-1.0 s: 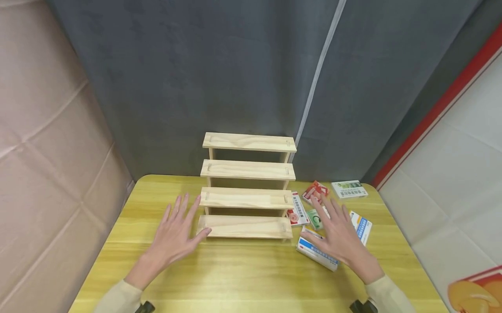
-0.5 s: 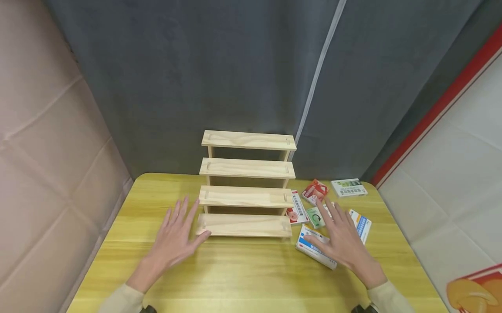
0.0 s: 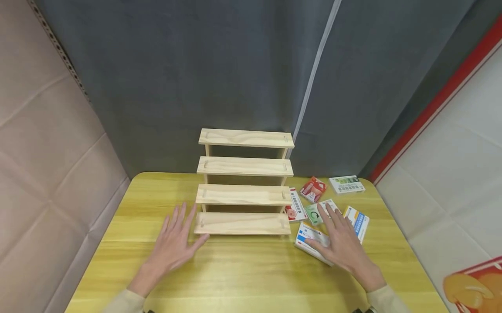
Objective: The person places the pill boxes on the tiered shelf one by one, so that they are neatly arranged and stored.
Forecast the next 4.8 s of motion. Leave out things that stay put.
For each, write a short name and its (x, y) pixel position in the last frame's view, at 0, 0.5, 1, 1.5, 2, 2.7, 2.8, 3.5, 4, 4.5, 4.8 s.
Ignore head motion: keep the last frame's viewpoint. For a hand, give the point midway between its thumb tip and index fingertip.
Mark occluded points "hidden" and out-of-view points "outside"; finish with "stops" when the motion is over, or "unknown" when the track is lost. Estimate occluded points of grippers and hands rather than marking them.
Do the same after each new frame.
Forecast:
right hand: (314, 224) (317, 230) (319, 236) (320, 242) (321, 245) (327, 252) (328, 252) (332, 254) (330, 253) (330, 253) (331, 249)

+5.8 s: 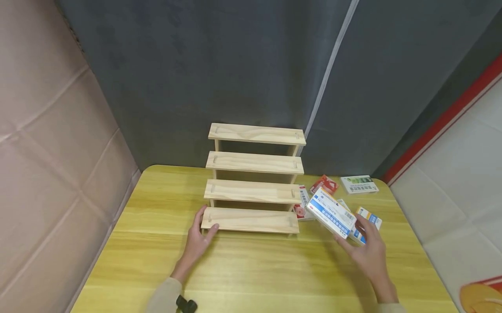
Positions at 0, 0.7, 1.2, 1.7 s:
white and blue pill box: (332, 213) (329, 203) (320, 194) (303, 183)
right hand: (349, 229) (346, 219) (337, 208) (318, 194)

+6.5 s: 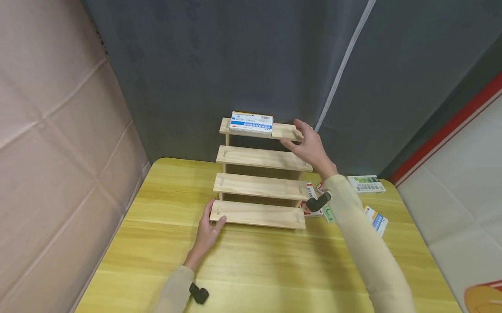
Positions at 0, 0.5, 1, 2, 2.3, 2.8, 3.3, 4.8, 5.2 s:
right hand: (289, 130) (306, 136) (323, 143) (348, 158) (353, 162) (357, 168) (363, 177) (375, 212) (373, 220)

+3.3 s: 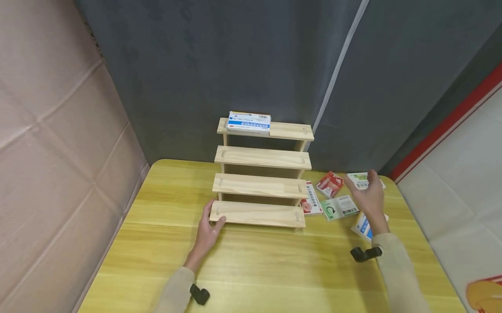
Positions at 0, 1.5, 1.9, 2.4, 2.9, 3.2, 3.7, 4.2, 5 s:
white, blue and yellow pill box: (367, 226) (367, 226) (371, 218) (372, 218) (372, 220) (374, 221) (375, 223) (377, 223) (378, 213)
right hand: (362, 174) (375, 209) (373, 217) (375, 222) (373, 227) (373, 232) (376, 237) (377, 237) (382, 228)

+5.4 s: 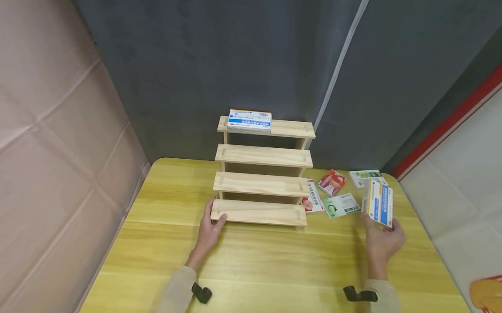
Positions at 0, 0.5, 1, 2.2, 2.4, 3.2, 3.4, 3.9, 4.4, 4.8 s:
white, blue and yellow pill box: (379, 203) (380, 189) (384, 177) (352, 139) (346, 135) (318, 124) (313, 125) (305, 125) (299, 127) (297, 128)
right hand: (383, 217) (385, 206) (389, 197) (363, 159) (359, 153) (334, 139) (329, 138) (321, 135) (316, 135) (315, 132)

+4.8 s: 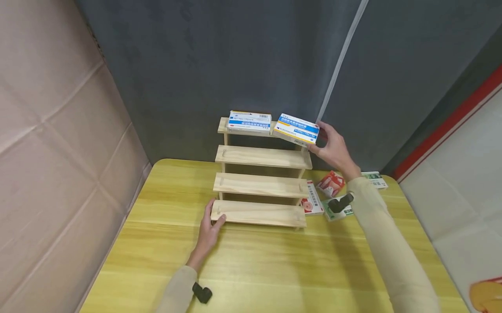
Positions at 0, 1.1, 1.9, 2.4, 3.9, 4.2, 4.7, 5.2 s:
right hand: (314, 133) (311, 129) (316, 132) (332, 139) (358, 186) (357, 199) (351, 207) (358, 214)

